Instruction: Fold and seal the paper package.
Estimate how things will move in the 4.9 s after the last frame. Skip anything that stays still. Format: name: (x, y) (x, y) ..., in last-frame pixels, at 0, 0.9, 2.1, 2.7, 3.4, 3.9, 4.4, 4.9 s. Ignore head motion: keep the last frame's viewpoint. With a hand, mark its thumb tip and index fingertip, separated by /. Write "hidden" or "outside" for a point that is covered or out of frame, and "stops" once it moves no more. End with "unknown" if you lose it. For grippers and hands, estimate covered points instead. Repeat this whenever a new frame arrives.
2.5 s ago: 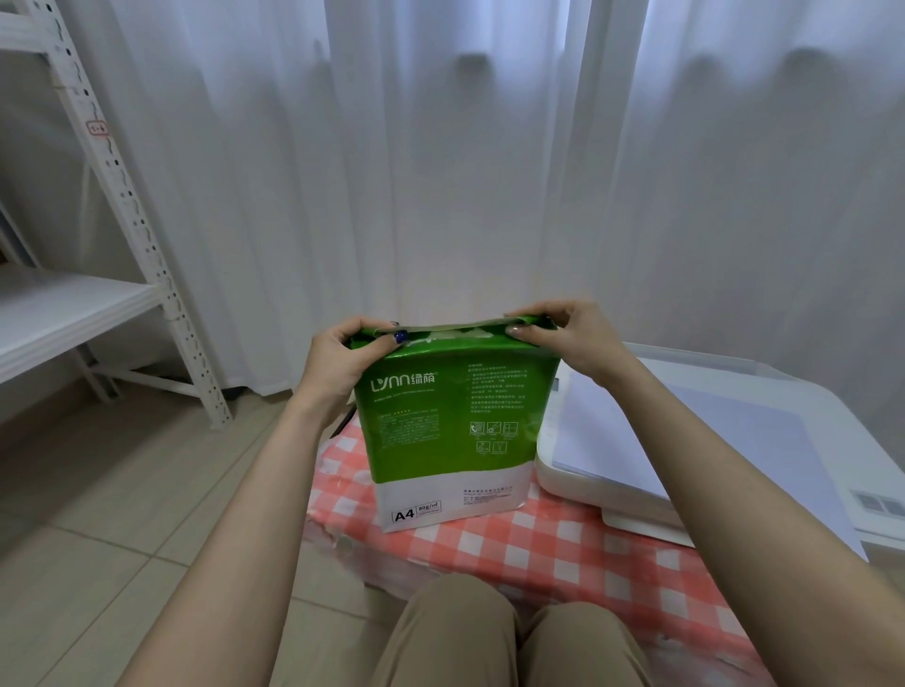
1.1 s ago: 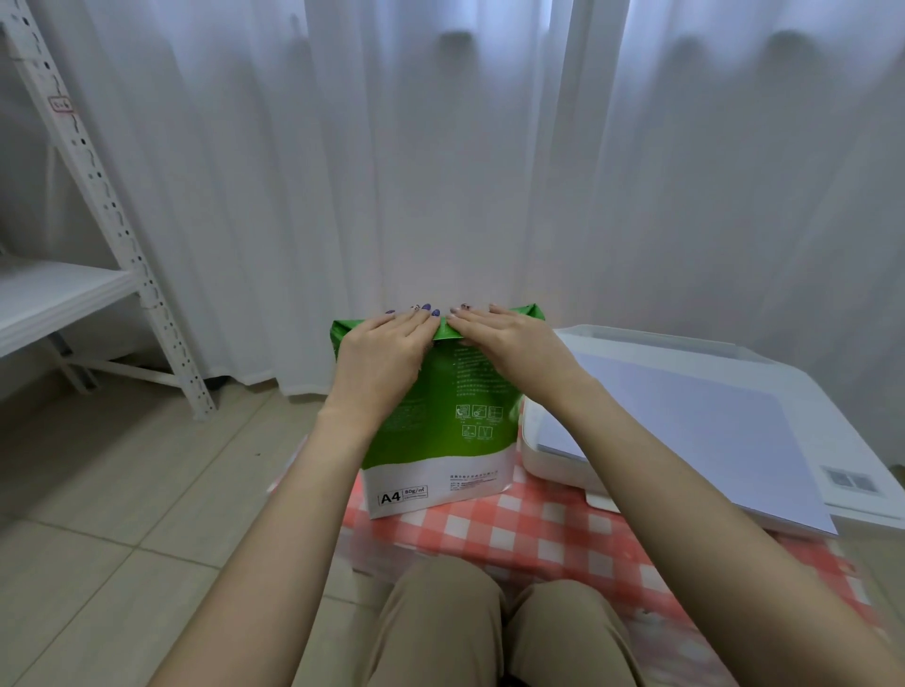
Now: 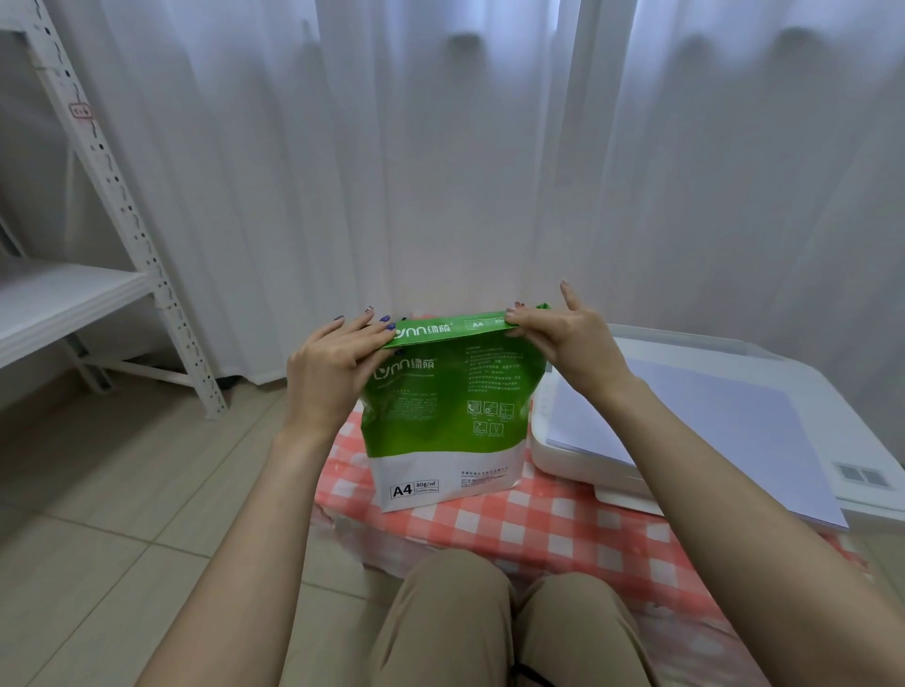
green and white A4 paper package: (448, 414) (446, 416) (420, 392) (424, 377) (428, 383) (440, 383) (433, 389) (437, 396)
left hand: (388, 348)/(389, 334) (382, 367)/(340, 327) (439, 296)/(420, 307) (357, 388)/(383, 407) (372, 386)/(374, 388) (398, 391)/(396, 390) (390, 394)/(381, 393) (389, 394)/(386, 402)
right hand: (517, 328)/(511, 316) (526, 330)/(527, 325) (396, 390)/(435, 345) (460, 350)/(468, 334) (472, 364)/(476, 353) (492, 366)/(498, 366) (481, 373)/(482, 366) (470, 383)/(481, 381)

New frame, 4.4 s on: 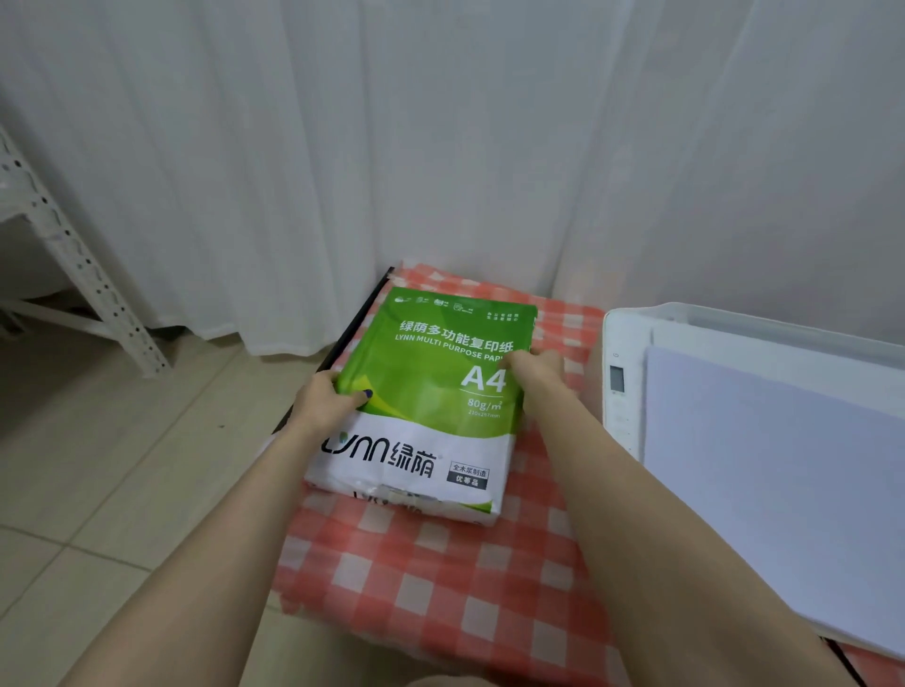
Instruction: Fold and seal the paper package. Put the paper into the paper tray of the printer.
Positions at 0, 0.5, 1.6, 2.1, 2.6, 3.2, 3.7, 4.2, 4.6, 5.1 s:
stack of white paper sheets: (799, 482) (799, 482) (799, 482) (787, 468) (805, 474) (832, 381) outside outside outside outside
left hand: (368, 394)/(356, 388) (365, 395)/(362, 404) (610, 450)/(600, 437) (650, 517)/(653, 544) (655, 544)/(646, 571) (784, 417)/(690, 334) outside outside outside outside
right hand: (503, 368)/(504, 358) (486, 382)/(499, 376) (844, 387)/(835, 336) outside outside outside unknown

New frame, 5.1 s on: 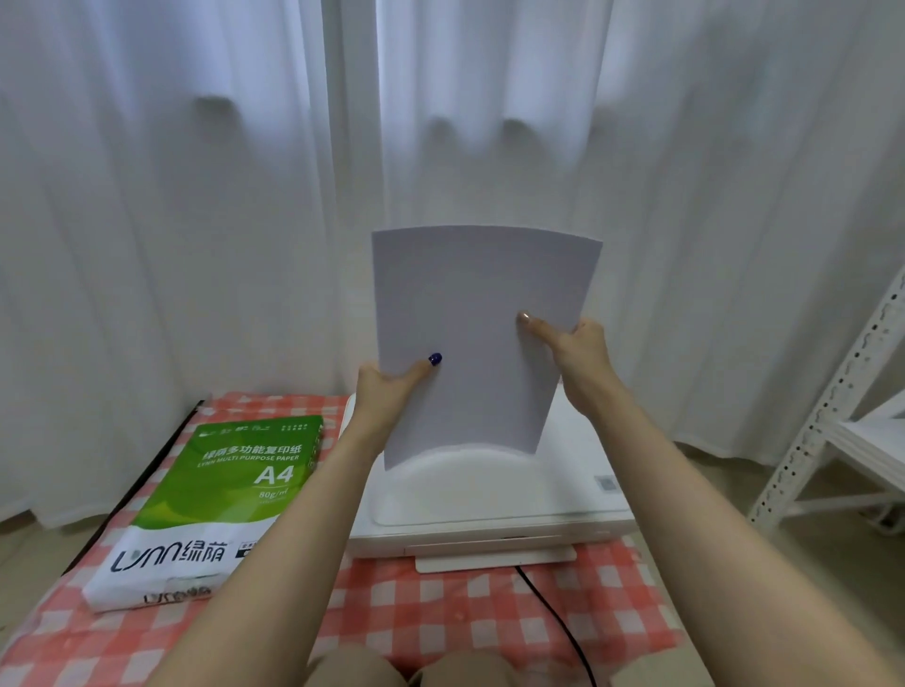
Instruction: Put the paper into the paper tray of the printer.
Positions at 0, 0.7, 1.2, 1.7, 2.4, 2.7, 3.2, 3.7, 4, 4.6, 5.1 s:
stack of white paper sheets: (477, 344) (477, 357) (466, 334) (457, 277) (479, 307) (485, 396) (500, 467) stops
white printer paper tray: (471, 378) (471, 378) (471, 378) (471, 378) (471, 378) (471, 378) (471, 378) (461, 376) (454, 377) (459, 353) (480, 344)
left hand: (440, 360)/(430, 354) (431, 364)/(426, 357) (392, 362)/(397, 367) (391, 299)/(397, 294) (413, 307)/(421, 310) (391, 340)/(383, 342) (408, 418)/(405, 405) (404, 401)/(404, 411) (394, 394)/(407, 391) (413, 372)/(400, 359) (419, 360)/(416, 351)
right hand: (519, 316)/(523, 304) (518, 379)/(514, 372) (518, 345)/(507, 336) (502, 293)/(500, 287) (519, 310)/(515, 301) (518, 371)/(507, 370) (509, 409)/(491, 408) (497, 370)/(489, 367) (485, 372)/(483, 381) (490, 333)/(484, 339) (519, 335)/(546, 326)

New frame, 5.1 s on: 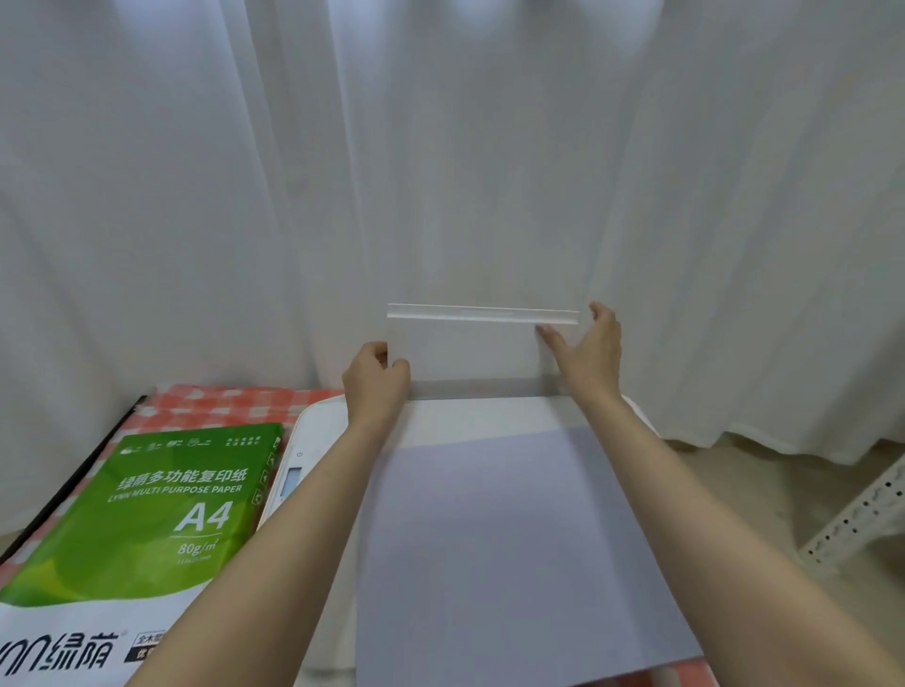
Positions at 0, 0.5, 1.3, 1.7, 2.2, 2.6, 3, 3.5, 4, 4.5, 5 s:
stack of white paper sheets: (512, 552) (512, 552) (512, 552) (512, 552) (532, 552) (522, 564) (487, 536) (476, 327) (496, 369) (500, 368) (508, 360)
white printer paper tray: (482, 350) (477, 343) (466, 341) (497, 425) stops
left hand: (395, 363)/(394, 347) (391, 362)/(399, 349) (403, 378)/(392, 355) (422, 432)/(440, 430) (426, 670)/outside (471, 665)/(475, 663) (362, 533)/(384, 487) (322, 257)/(321, 210) (397, 313)/(341, 306) (450, 365)/(427, 343) (438, 335)/(430, 371)
right hand: (544, 324)/(583, 308) (571, 341)/(563, 329) (531, 378)/(537, 335) (576, 438)/(568, 409) (618, 537)/(617, 482) (640, 571)/(633, 506) (602, 497)/(617, 449) (603, 358)/(613, 353) (608, 374)/(588, 345) (598, 386)/(576, 365) (601, 374)/(594, 342)

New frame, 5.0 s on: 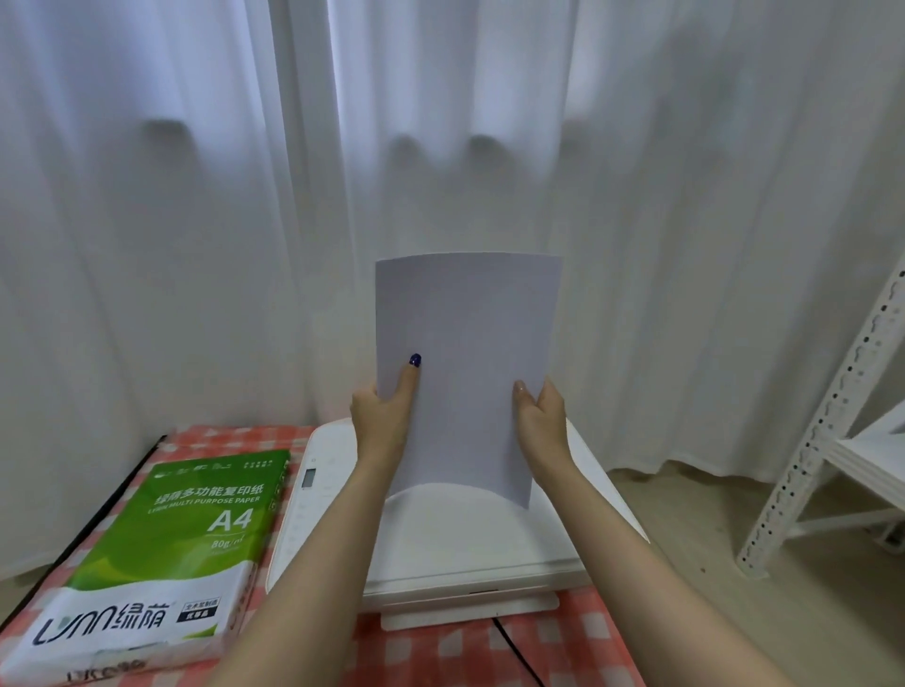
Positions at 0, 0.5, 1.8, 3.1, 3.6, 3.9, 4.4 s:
stack of white paper sheets: (462, 375) (459, 285) (445, 316) (447, 355) (448, 363) (447, 366) (445, 373)
left hand: (417, 355)/(412, 376) (393, 316)/(397, 330) (386, 337)/(385, 351) (393, 376)/(387, 377) (386, 381)/(385, 383) (384, 389)/(386, 393) (390, 387)/(387, 395)
right hand: (519, 381)/(518, 364) (513, 290)/(510, 280) (485, 319)/(484, 309) (486, 358)/(487, 350) (498, 358)/(502, 347) (502, 360)/(504, 356) (501, 364)/(505, 366)

